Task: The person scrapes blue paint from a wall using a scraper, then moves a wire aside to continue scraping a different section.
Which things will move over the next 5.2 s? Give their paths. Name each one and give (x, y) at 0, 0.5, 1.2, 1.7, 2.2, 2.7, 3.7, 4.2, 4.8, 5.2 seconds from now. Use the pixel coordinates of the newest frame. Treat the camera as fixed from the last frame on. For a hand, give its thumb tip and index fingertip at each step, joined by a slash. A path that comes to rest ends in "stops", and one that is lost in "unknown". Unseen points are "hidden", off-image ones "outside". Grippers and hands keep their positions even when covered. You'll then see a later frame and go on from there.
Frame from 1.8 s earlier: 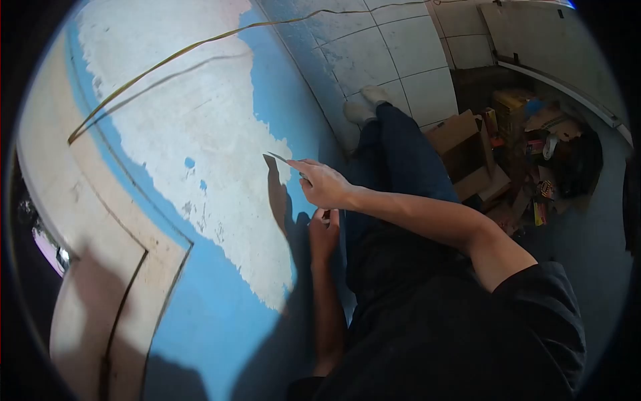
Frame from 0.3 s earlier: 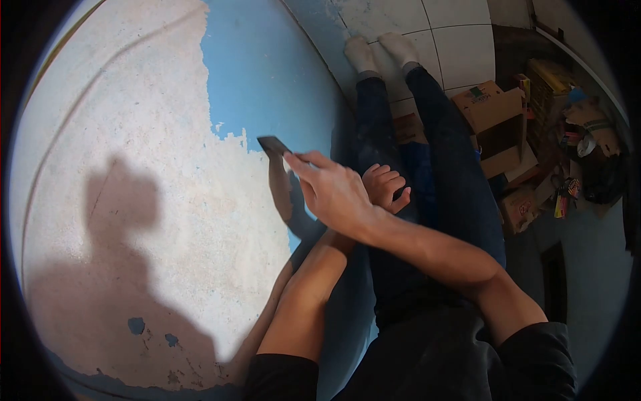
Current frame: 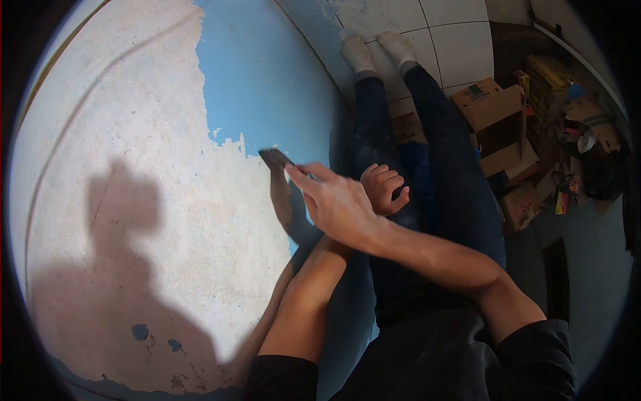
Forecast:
metal paint scraper with dark handle: (280, 161) (285, 150) (285, 130) (283, 137) (286, 156) (285, 163) (274, 158) (260, 137) (273, 172) (277, 173)
right hand: (306, 188)/(293, 165) (310, 178)/(294, 153) (307, 156)/(293, 135) (309, 163)/(292, 142) (311, 181)/(297, 164) (314, 193)/(295, 173) (303, 189)/(284, 165) (291, 171)/(272, 143) (308, 210)/(286, 181) (308, 207)/(287, 180)

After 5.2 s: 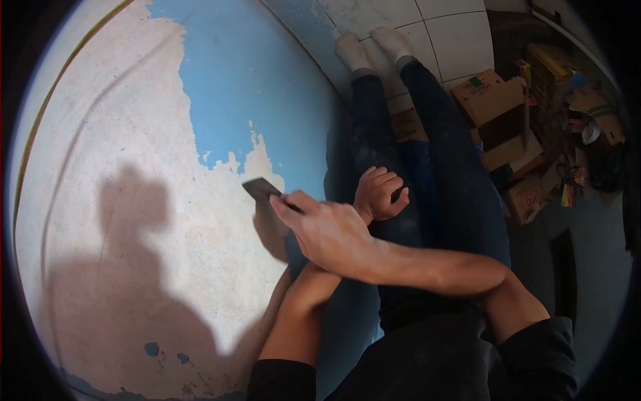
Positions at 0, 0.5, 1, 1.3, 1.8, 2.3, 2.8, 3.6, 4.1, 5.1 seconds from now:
metal paint scraper with dark handle: (267, 191) (263, 182) (254, 157) (260, 175) (260, 144) (271, 154) (273, 166) (273, 158) (269, 161) (260, 159)
right hand: (300, 223)/(278, 198) (300, 213)/(275, 185) (287, 192)/(264, 162) (293, 211)/(269, 181) (286, 172)/(267, 149) (299, 179)/(277, 160) (305, 190)/(280, 171) (300, 180)/(279, 165) (296, 185)/(276, 165) (290, 182)/(274, 168)

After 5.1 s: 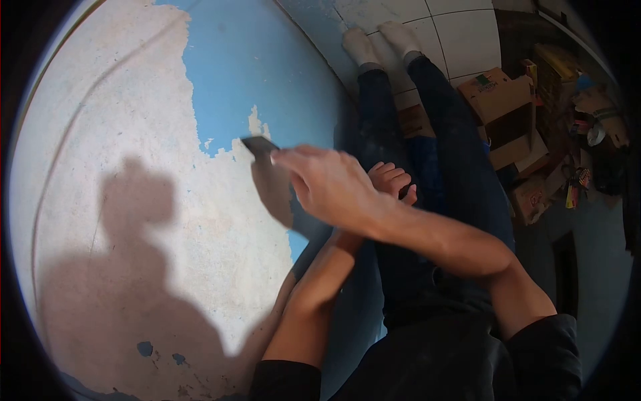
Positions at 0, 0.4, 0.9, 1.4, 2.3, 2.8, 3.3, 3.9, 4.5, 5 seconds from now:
metal paint scraper with dark handle: (265, 148) (276, 170) (270, 141) (273, 144) (270, 162) (260, 130) (271, 154) (265, 125) (272, 154) (262, 135)
right hand: (298, 173)/(281, 158) (305, 196)/(291, 180) (300, 165)/(285, 150) (303, 165)/(287, 151) (299, 187)/(285, 173) (289, 156)/(275, 144) (298, 173)/(285, 160) (292, 146)/(277, 132) (300, 170)/(286, 158) (289, 154)/(275, 142)

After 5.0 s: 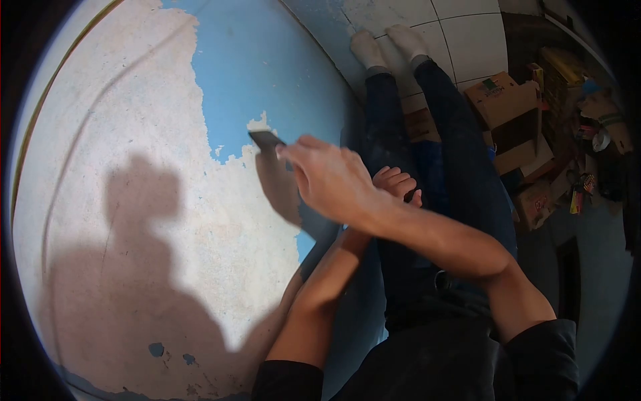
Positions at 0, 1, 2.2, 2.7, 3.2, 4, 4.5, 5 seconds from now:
metal paint scraper with dark handle: (271, 142) (270, 132) (271, 154) (264, 164) (263, 161) (254, 177) (241, 149) (238, 163)
right hand: (298, 161)/(284, 150) (298, 155)/(288, 147) (302, 175)/(289, 167) (296, 186)/(281, 173) (298, 187)/(280, 171) (290, 198)/(273, 185) (280, 179)/(260, 161) (275, 187)/(253, 169)

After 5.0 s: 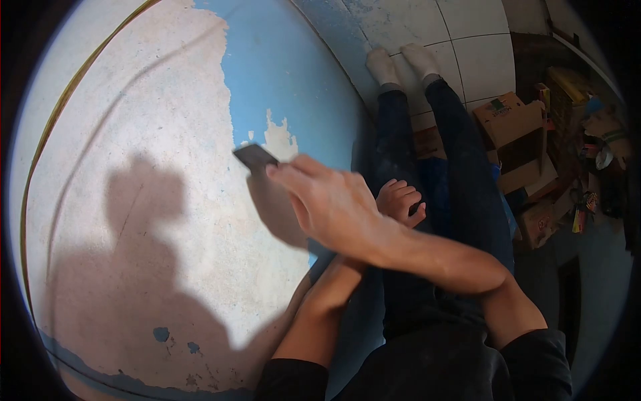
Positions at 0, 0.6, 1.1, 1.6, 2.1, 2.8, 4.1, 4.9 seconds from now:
metal paint scraper with dark handle: (261, 160) (252, 149) (255, 207) (280, 158) (279, 140) (282, 126) (287, 133) (277, 149)
right hand: (294, 185)/(276, 167) (291, 188)/(270, 163) (301, 247)/(273, 219) (309, 187)/(292, 167) (305, 168)/(291, 152) (305, 147)/(292, 135) (314, 150)/(300, 140) (309, 169)/(294, 155)

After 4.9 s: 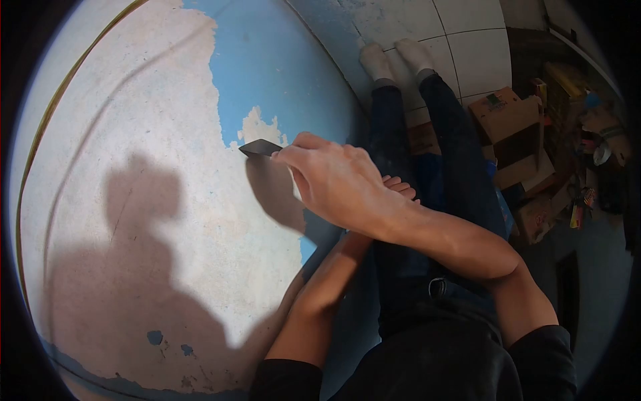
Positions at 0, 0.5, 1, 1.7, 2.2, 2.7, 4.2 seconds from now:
metal paint scraper with dark handle: (266, 149) (267, 166) (254, 133) (246, 145) (242, 130) (252, 150) (263, 138)
right hand: (299, 169)/(283, 155) (294, 185)/(280, 171) (282, 156)/(268, 142) (283, 174)/(271, 163) (271, 157)/(257, 143) (282, 171)/(266, 158) (294, 159)/(279, 147)

